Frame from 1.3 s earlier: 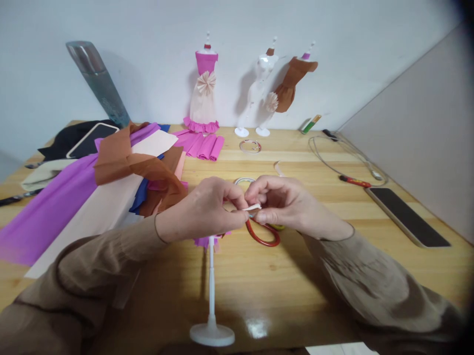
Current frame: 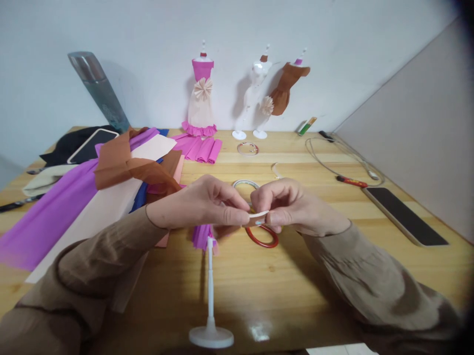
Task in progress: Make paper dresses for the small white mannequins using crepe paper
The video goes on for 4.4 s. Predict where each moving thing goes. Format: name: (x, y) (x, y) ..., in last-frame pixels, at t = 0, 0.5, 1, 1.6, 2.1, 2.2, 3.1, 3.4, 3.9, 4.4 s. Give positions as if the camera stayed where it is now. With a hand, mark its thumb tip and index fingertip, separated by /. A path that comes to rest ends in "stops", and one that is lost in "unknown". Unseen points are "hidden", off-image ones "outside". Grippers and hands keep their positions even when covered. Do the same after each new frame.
pleated cream and brown crepe paper bow: (256, 217) (236, 239) (237, 201) (237, 202) (237, 200) (237, 200) (238, 206) stops
left hand: (251, 219)/(248, 227) (246, 247)/(241, 247) (250, 196)/(250, 204) (245, 199)/(242, 208) (244, 195)/(243, 205) (244, 195)/(243, 204) (243, 208)/(225, 213) (244, 207)/(225, 213) (244, 208)/(228, 214) (242, 207)/(230, 214)
right hand: (266, 220)/(265, 221) (266, 232)/(259, 225) (254, 230)/(258, 217) (261, 208)/(264, 222) (251, 218)/(249, 221) (254, 214)/(251, 221) (258, 204)/(259, 215) (256, 213)/(259, 206) (254, 209)/(262, 218) (253, 212)/(256, 214)

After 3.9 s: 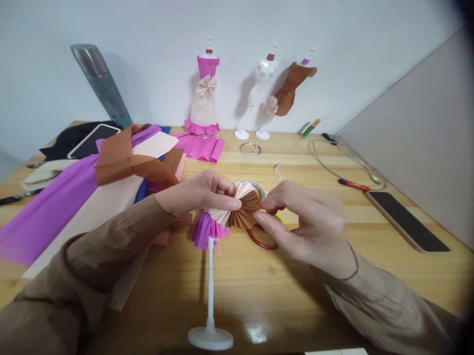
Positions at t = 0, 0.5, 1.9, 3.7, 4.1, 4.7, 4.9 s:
pleated cream and brown crepe paper bow: (241, 206) (240, 206) (239, 206) (237, 201) (234, 189) stops
left hand: (248, 208)/(231, 214) (246, 207)/(233, 214) (245, 207)/(229, 215) (240, 201)/(215, 203) (241, 191)/(220, 194) (236, 187)/(216, 191) (237, 189)/(221, 194)
right hand: (258, 210)/(266, 219) (257, 213)/(260, 214) (252, 215)/(251, 218) (253, 212)/(253, 221) (243, 213)/(250, 216) (248, 204)/(250, 209) (240, 205)/(246, 209)

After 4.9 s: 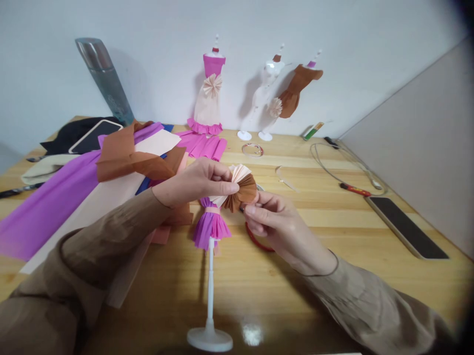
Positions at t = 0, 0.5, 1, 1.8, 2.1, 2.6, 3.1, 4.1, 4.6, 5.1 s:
pleated cream and brown crepe paper bow: (239, 188) (239, 190) (239, 194) (237, 194) (240, 199) (243, 201) (238, 199) (229, 214) (217, 223) (214, 222)
left hand: (242, 190)/(225, 195) (241, 191)/(226, 196) (239, 195)/(218, 197) (238, 195)/(215, 196) (241, 200)/(220, 204) (246, 203)/(230, 211) (237, 205)/(225, 210) (224, 215)/(228, 220) (212, 217)/(217, 221) (211, 217)/(204, 216)
right hand: (244, 206)/(250, 210) (244, 209)/(254, 215) (259, 197)/(260, 205) (250, 209)/(250, 212) (247, 209)/(243, 211) (253, 209)/(253, 223) (245, 211)/(240, 214) (234, 209)/(230, 202) (225, 225)/(222, 222) (222, 225)/(215, 218)

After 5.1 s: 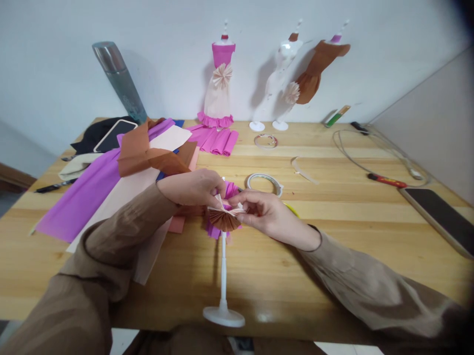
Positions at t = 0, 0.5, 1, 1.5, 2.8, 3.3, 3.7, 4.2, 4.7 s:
pleated cream and brown crepe paper bow: (226, 213) (225, 214) (230, 210) (234, 206) (234, 209) (233, 210) (233, 209) (231, 209) (229, 212)
left hand: (223, 208)/(216, 208) (220, 208)/(213, 207) (227, 213)/(226, 212) (230, 210)/(227, 210) (230, 211)/(226, 211) (231, 210)/(226, 212) (231, 209)/(227, 212) (225, 200)/(221, 201) (226, 198)/(220, 203)
right hand: (234, 216)/(227, 209) (234, 216)/(229, 209) (237, 212)/(240, 208) (243, 206)/(240, 186) (252, 202)/(249, 192) (251, 202)/(248, 197) (243, 209)/(244, 204) (241, 209)/(238, 211) (237, 209)/(234, 210)

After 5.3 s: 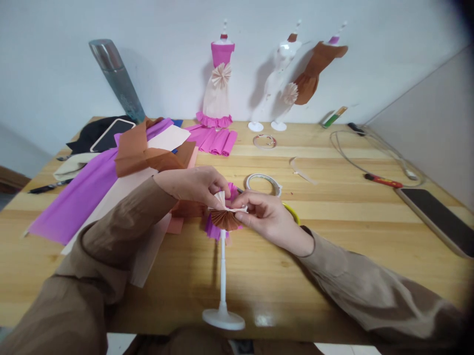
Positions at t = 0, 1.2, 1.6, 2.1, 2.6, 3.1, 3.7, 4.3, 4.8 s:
pleated cream and brown crepe paper bow: (226, 212) (227, 231) (233, 228) (239, 226) (244, 209) (252, 186) (251, 183) (245, 175) (244, 184)
left hand: (221, 209)/(223, 209) (221, 220)/(225, 225) (223, 213)/(223, 221) (232, 211)/(232, 219) (236, 199)/(232, 204) (240, 182)/(242, 187) (240, 180)/(242, 184) (235, 176)/(234, 179) (244, 178)/(241, 182)
right hand: (234, 214)/(233, 213) (237, 222)/(237, 225) (287, 131)/(286, 139) (268, 142)/(267, 144) (268, 132)/(275, 133) (272, 148)/(273, 150) (268, 125)/(272, 126) (283, 125)/(289, 126) (251, 181)/(250, 186)

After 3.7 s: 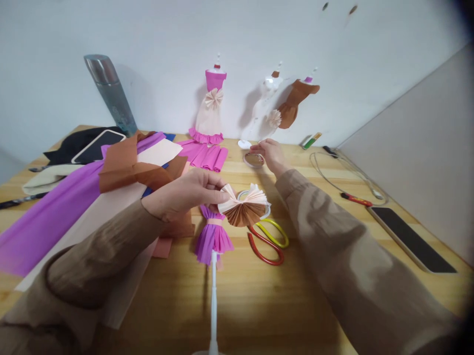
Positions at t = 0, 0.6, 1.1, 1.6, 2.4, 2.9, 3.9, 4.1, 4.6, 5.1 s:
pleated cream and brown crepe paper bow: (244, 205) (237, 197) (237, 206) (235, 204) (233, 203) (235, 203) (236, 211) stops
left hand: (233, 202)/(234, 205) (227, 197)/(227, 201) (237, 201)/(234, 204) (243, 200)/(241, 203) (238, 207)/(242, 204) (241, 209)/(240, 210) (241, 215)/(236, 214) (243, 215)/(238, 213) (244, 216)/(241, 214) (242, 211)/(238, 215)
right hand: (256, 145)/(260, 146) (271, 149)/(276, 150) (243, 203)/(242, 208) (243, 206)/(242, 211) (245, 206)/(245, 214) (247, 206)/(242, 212) (247, 209)/(246, 220) (244, 211)/(244, 217) (243, 214)/(246, 217) (247, 208)/(248, 214)

